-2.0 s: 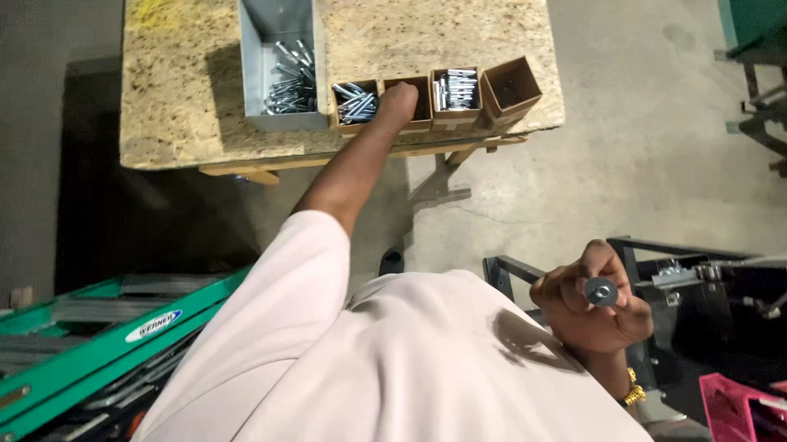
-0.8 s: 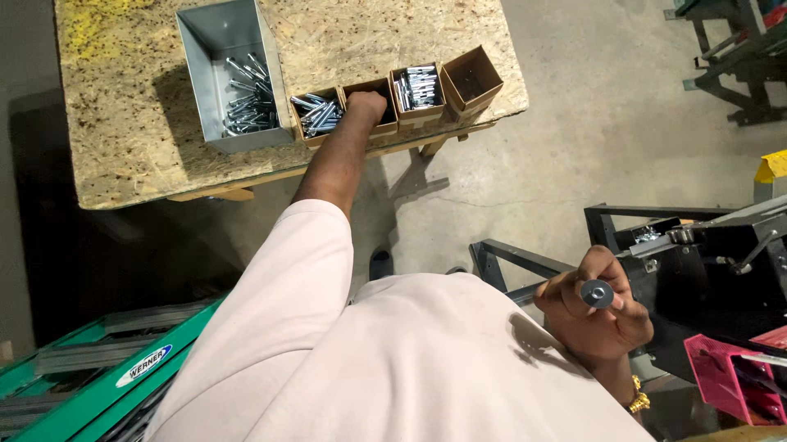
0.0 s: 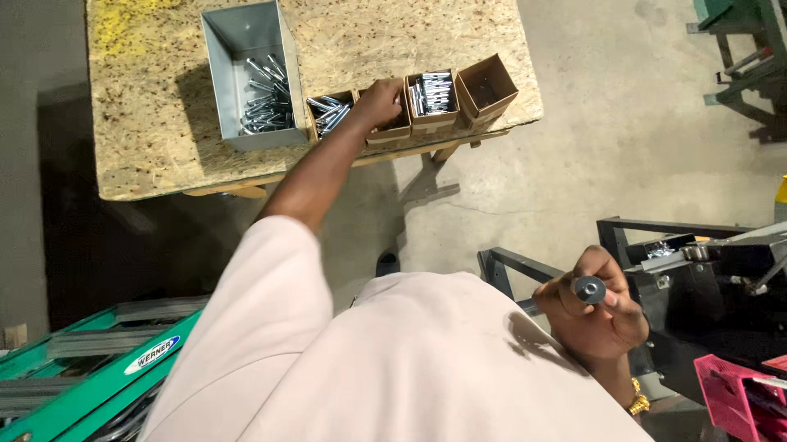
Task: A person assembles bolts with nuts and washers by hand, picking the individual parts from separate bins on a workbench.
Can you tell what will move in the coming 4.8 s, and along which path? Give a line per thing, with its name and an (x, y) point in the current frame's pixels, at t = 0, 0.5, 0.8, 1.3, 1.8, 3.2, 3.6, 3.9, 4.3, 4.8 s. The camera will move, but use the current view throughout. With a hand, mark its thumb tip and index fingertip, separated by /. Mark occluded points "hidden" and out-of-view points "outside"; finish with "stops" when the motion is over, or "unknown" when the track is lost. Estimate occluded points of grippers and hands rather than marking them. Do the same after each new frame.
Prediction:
steel bolt with washer: (589, 290) (533, 277) (511, 305) (447, 336) (365, 355) (388, 362) (398, 359) (406, 357) stops
small hex nut: hidden hidden (506, 322) (424, 376) (314, 405) (345, 415) (363, 411) (375, 409) (374, 414) (382, 400)
left hand: (394, 109)/(398, 105) (484, 247)/(478, 233) (510, 337)/(499, 319) (430, 399)/(423, 377) (325, 424)/(316, 407) (348, 424)/(338, 399) (373, 422)/(353, 371) (383, 426)/(361, 370) (382, 427)/(368, 384) (388, 416)/(364, 366)
right hand: (602, 297)/(585, 291) (548, 277)/(540, 271) (525, 302)/(518, 294) (454, 337)/(456, 328) (366, 361)/(375, 352) (390, 363)/(395, 352) (406, 359)/(410, 348) (411, 357)/(415, 345) stops

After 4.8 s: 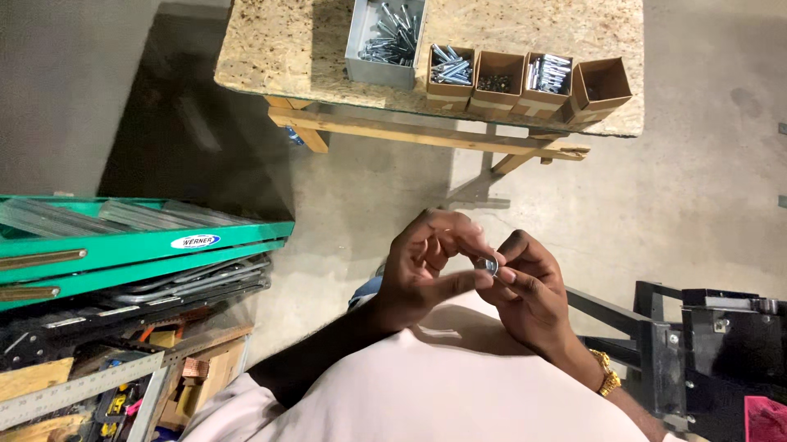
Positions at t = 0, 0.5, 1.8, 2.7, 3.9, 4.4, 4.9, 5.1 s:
steel bolt with washer: (493, 266) (490, 274) (482, 264) (417, 127) hidden hidden hidden hidden
threaded steel bolt: hidden hidden hidden hidden (437, 59) (619, 171) (671, 208) (684, 216)
left hand: (489, 280)/(478, 232) (484, 284)/(470, 240) (473, 277)/(451, 233) (382, 118)/(394, 115) (446, 86)/(444, 84) (593, 213)/(584, 210) (539, 103)/(546, 85) (527, 103)/(538, 96)
right hand: (500, 269)/(504, 264) (498, 274)/(498, 270) (489, 264)/(490, 261) (483, 179)/(478, 166) (560, 175)/(546, 172) (609, 178)/(575, 172) (660, 216)/(630, 204) (673, 221)/(643, 214)

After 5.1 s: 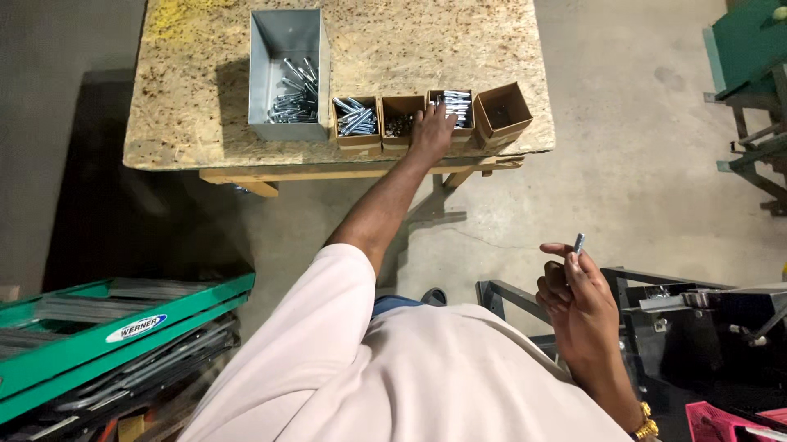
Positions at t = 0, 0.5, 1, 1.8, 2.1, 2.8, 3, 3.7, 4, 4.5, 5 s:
threaded steel bolt: (578, 247) (582, 259) (576, 258) (558, 243) (570, 240) (543, 271) (555, 289) (601, 309) (600, 349) (606, 345) (603, 322)
shiny metal sleeve: hidden hidden (507, 130) (551, 244) (547, 228) (520, 251) (532, 266) (599, 311) (600, 351) (605, 349) (602, 325)
left hand: (444, 129)/(454, 121) (455, 121)/(461, 113) (498, 135)/(490, 115) (550, 245)/(541, 207) (561, 245)/(561, 216) (552, 274)/(555, 261) (558, 295)/(562, 281) (511, 121)/(507, 124) (487, 116)/(494, 119) (486, 125)/(489, 124) (483, 128)/(487, 127)
right hand: (568, 254)/(544, 248) (580, 261)/(551, 256) (574, 266)/(558, 242) (555, 254)/(532, 247) (558, 249)/(545, 240) (556, 274)/(549, 273) (574, 265)/(540, 265) (612, 283)/(592, 313) (617, 323)/(592, 345) (623, 328)/(601, 348) (618, 320)/(593, 323)

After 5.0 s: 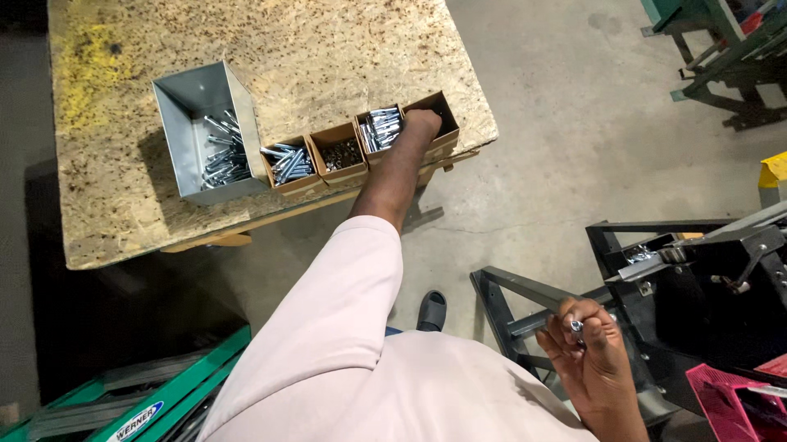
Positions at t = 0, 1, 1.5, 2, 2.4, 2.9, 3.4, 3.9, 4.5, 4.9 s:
threaded steel bolt: (577, 327) (505, 280) (514, 271) (570, 299) (598, 302) (591, 296) (492, 296) (397, 331) (312, 381) (303, 393)
flat steel washer: hidden (493, 294) (514, 271) (570, 299) (598, 302) (591, 296) hidden hidden hidden hidden
small hex nut: hidden hidden hidden hidden hidden hidden (475, 334) (348, 380) (254, 427) (259, 429)
left hand: (428, 132)/(433, 129) (494, 310)/(485, 307) (469, 295)/(471, 275) (342, 142)/(348, 144) (344, 146)/(349, 146) (378, 141)/(375, 134) (476, 346)/(475, 325) (363, 403)/(346, 380) outside/(248, 420) (258, 439)/(250, 414)
right hand: (589, 324)/(569, 327) (512, 259)/(506, 272) (523, 256)/(503, 257) (572, 295)/(556, 291) (600, 287)/(583, 293) (592, 290)/(578, 289) (502, 288)/(493, 285) (388, 315)/(402, 323) (308, 368)/(322, 378) (295, 378)/(313, 391)

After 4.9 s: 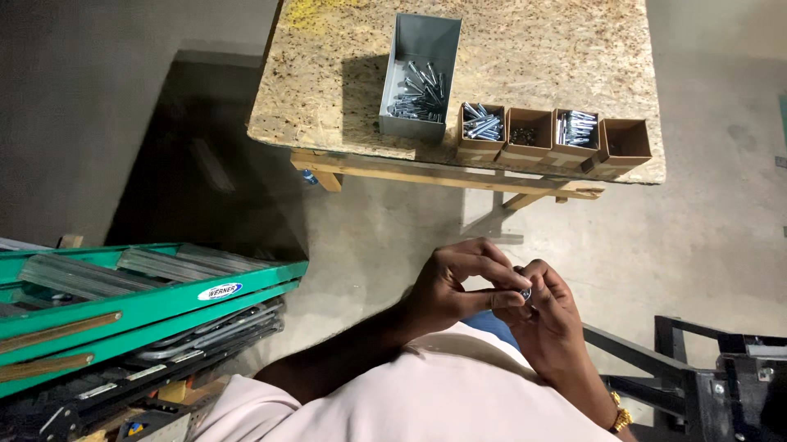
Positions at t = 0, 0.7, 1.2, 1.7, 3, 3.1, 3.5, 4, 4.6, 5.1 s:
threaded steel bolt: (526, 293) (562, 268) (576, 283) (571, 286) (547, 279) (544, 279) (546, 281) (545, 278) (535, 276) (410, 114)
flat steel washer: hidden (560, 267) (576, 283) (571, 285) (542, 274) (540, 275) (541, 276) (541, 273) (530, 274) hidden
small hex nut: (525, 293) (566, 268) (591, 285) (587, 293) (544, 275) (542, 275) (544, 277) (542, 273) (525, 273) hidden
left hand: (518, 303)/(523, 279) (563, 281)/(554, 249) (589, 293)/(584, 268) (587, 301)/(585, 277) (542, 280)/(523, 252) (543, 285)/(522, 253) (542, 282)/(519, 255) (537, 277)/(508, 251) (544, 292)/(544, 262) (416, 119)/(415, 113)
right hand: (535, 276)/(528, 298) (570, 263)/(575, 284) (580, 276)/(586, 293) (583, 276)/(587, 290) (561, 280)/(545, 284) (557, 280)/(541, 284) (560, 282)/(545, 285) (557, 277)/(544, 282) (545, 277)/(534, 274) (597, 260)/(579, 240)

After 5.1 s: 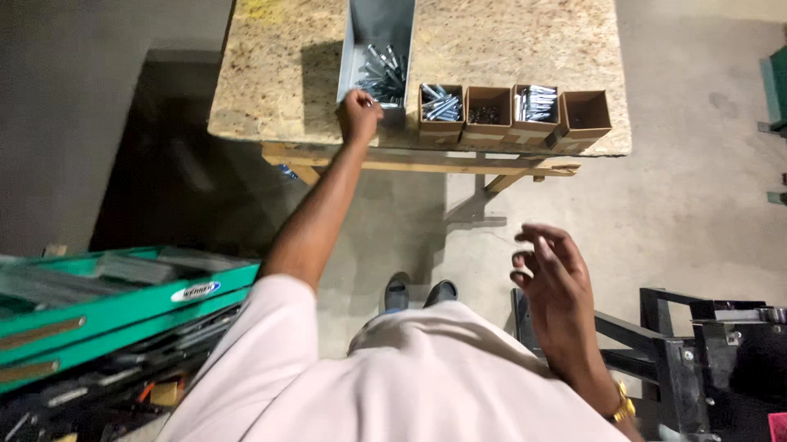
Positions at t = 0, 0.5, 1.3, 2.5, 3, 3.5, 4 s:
threaded steel bolt: hidden hidden hidden (663, 239) (682, 257) (646, 224) (543, 222)
shiny metal sleeve: hidden hidden hidden hidden hidden (574, 161) (519, 167)
left hand: (378, 109)/(376, 104) (413, 94)/(408, 91) (436, 93)/(441, 98) (533, 135)/(527, 135) (521, 110)/(524, 120) (565, 177)/(558, 166) (534, 198)/(533, 170)
right hand: (542, 242)/(528, 223) (578, 272)/(571, 272) (583, 270)/(572, 270) (672, 253)/(645, 257) (692, 268)/(669, 282) (648, 239)/(628, 235) (561, 234)/(541, 230)

